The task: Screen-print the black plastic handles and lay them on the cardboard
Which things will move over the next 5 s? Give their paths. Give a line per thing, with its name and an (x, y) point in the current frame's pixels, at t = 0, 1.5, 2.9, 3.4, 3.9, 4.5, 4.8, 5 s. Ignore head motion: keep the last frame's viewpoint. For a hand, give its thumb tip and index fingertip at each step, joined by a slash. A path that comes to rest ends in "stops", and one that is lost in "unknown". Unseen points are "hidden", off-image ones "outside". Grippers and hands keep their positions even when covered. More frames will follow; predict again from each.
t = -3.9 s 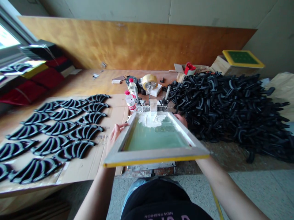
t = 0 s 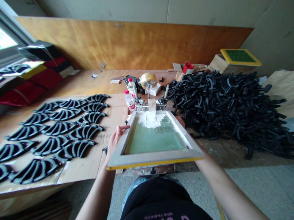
screen-printing frame with green mesh: (154, 137) (155, 144) (168, 111) (163, 105) (156, 141) (154, 141) stops
small ink-covered squeegee: (154, 119) (154, 119) (154, 119) (154, 119) (154, 119) (150, 131) (150, 132) (147, 120)
left hand: (121, 127)/(129, 129) (130, 138)/(130, 134) (107, 150)/(107, 157) (114, 111)/(128, 115) (128, 136)/(131, 133) (134, 140)/(132, 137) stops
right hand: (169, 119)/(167, 117) (152, 115)/(150, 107) (175, 126)/(174, 123) (155, 132)/(151, 128) (171, 112)/(170, 108) (157, 132)/(155, 134) (156, 134)/(153, 134) (151, 124)/(149, 120)

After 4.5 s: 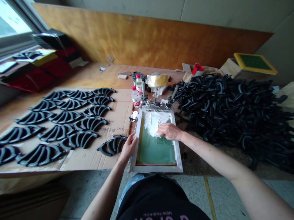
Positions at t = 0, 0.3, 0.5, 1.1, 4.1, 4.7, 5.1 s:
screen-printing frame with green mesh: (156, 141) (156, 141) (157, 142) (165, 113) stops
small ink-covered squeegee: (160, 131) (160, 132) (157, 120) hidden hidden hidden hidden
black plastic handle: hidden hidden hidden (159, 129) hidden (145, 147) (144, 148)
white wiping tissue: hidden hidden hidden hidden (166, 101) (186, 128) (144, 145)
left hand: (137, 137)/(136, 133) (137, 138)/(136, 134) (137, 137)/(135, 132) (130, 111)/(135, 109) unknown
right hand: (161, 132)/(159, 133) (160, 133)/(157, 134) (157, 123)/(154, 119) (165, 128)/(164, 124) (168, 103)/(167, 104) (186, 125)/(186, 125) (150, 150)/(142, 145)

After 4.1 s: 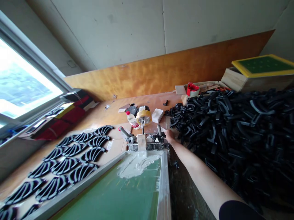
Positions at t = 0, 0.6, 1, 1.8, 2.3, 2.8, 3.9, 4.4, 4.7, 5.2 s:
screen-printing frame with green mesh: (124, 186) (124, 186) (124, 186) (124, 186) (124, 186) (124, 186) (124, 186) (124, 186) (124, 186) (123, 176)
black plastic handle: hidden (129, 217) (128, 218) outside outside outside hidden hidden (178, 179) (162, 181)
white wiping tissue: (164, 130) (184, 181) (127, 214) outside outside outside hidden (163, 131) hidden hidden
right hand: (165, 134)/(165, 134) (182, 178)/(184, 175) outside/(123, 216) outside (134, 218)/(139, 214) (132, 214)/(136, 208) (169, 137)/(169, 135) (182, 158)/(183, 153) (189, 188)/(188, 180) (195, 178)/(189, 174)

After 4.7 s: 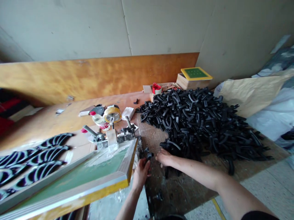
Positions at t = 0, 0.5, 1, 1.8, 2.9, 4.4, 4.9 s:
screen-printing frame with green mesh: (90, 174) (92, 168) (121, 151) (113, 194) (118, 193) (91, 171) (91, 171)
small ink-covered squeegee: hidden hidden hidden (108, 168) (107, 180) hidden hidden
black plastic handle: (147, 158) (133, 165) (118, 173) hidden hidden outside outside
black plastic handle: hidden hidden hidden hidden hidden (151, 151) (119, 172)
roll of yellowish tape: (112, 114) (112, 114) (112, 114) (109, 112) (105, 118) stops
left hand: (150, 160)/(148, 160) (123, 189)/(127, 186) outside/(81, 217) (46, 208)/(70, 195) (85, 205)/(91, 193) outside (41, 205)/(53, 205)
right hand: (158, 164)/(157, 159) (159, 152)/(155, 151) (129, 170)/(124, 171) unknown

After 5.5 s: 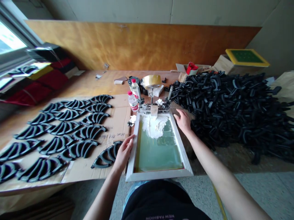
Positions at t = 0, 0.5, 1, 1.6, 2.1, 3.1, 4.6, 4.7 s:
screen-printing frame with green mesh: (158, 145) (157, 144) (157, 143) (162, 116) (178, 107) stops
black plastic handle: (99, 166) (99, 166) (99, 166) (99, 166) (99, 166) (87, 169) hidden hidden
black plastic handle: hidden hidden hidden (158, 131) (137, 153) hidden hidden hidden
fan-shaped bunch of black plastic handles: (110, 153) (110, 153) (110, 153) (110, 153) (110, 153) (96, 154) (92, 152) (92, 152)
left hand: (134, 139)/(135, 136) (138, 144)/(137, 139) (138, 143)/(136, 139) (124, 116)/(128, 112) (130, 153)/(139, 153) (93, 166)/(98, 173) (94, 163)/(99, 169) (94, 163)/(99, 169)
right hand: (173, 115)/(174, 110) (160, 131)/(158, 133) (157, 130)/(154, 129) (166, 127)/(165, 124) (139, 152)/(137, 151) (117, 150)/(118, 146) (104, 159)/(103, 152) (104, 159)/(103, 152)

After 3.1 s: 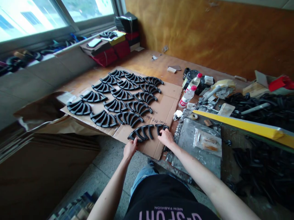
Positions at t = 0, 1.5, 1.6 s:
right hand: (159, 136)/(159, 133) (146, 138)/(146, 131) (146, 138)/(146, 131)

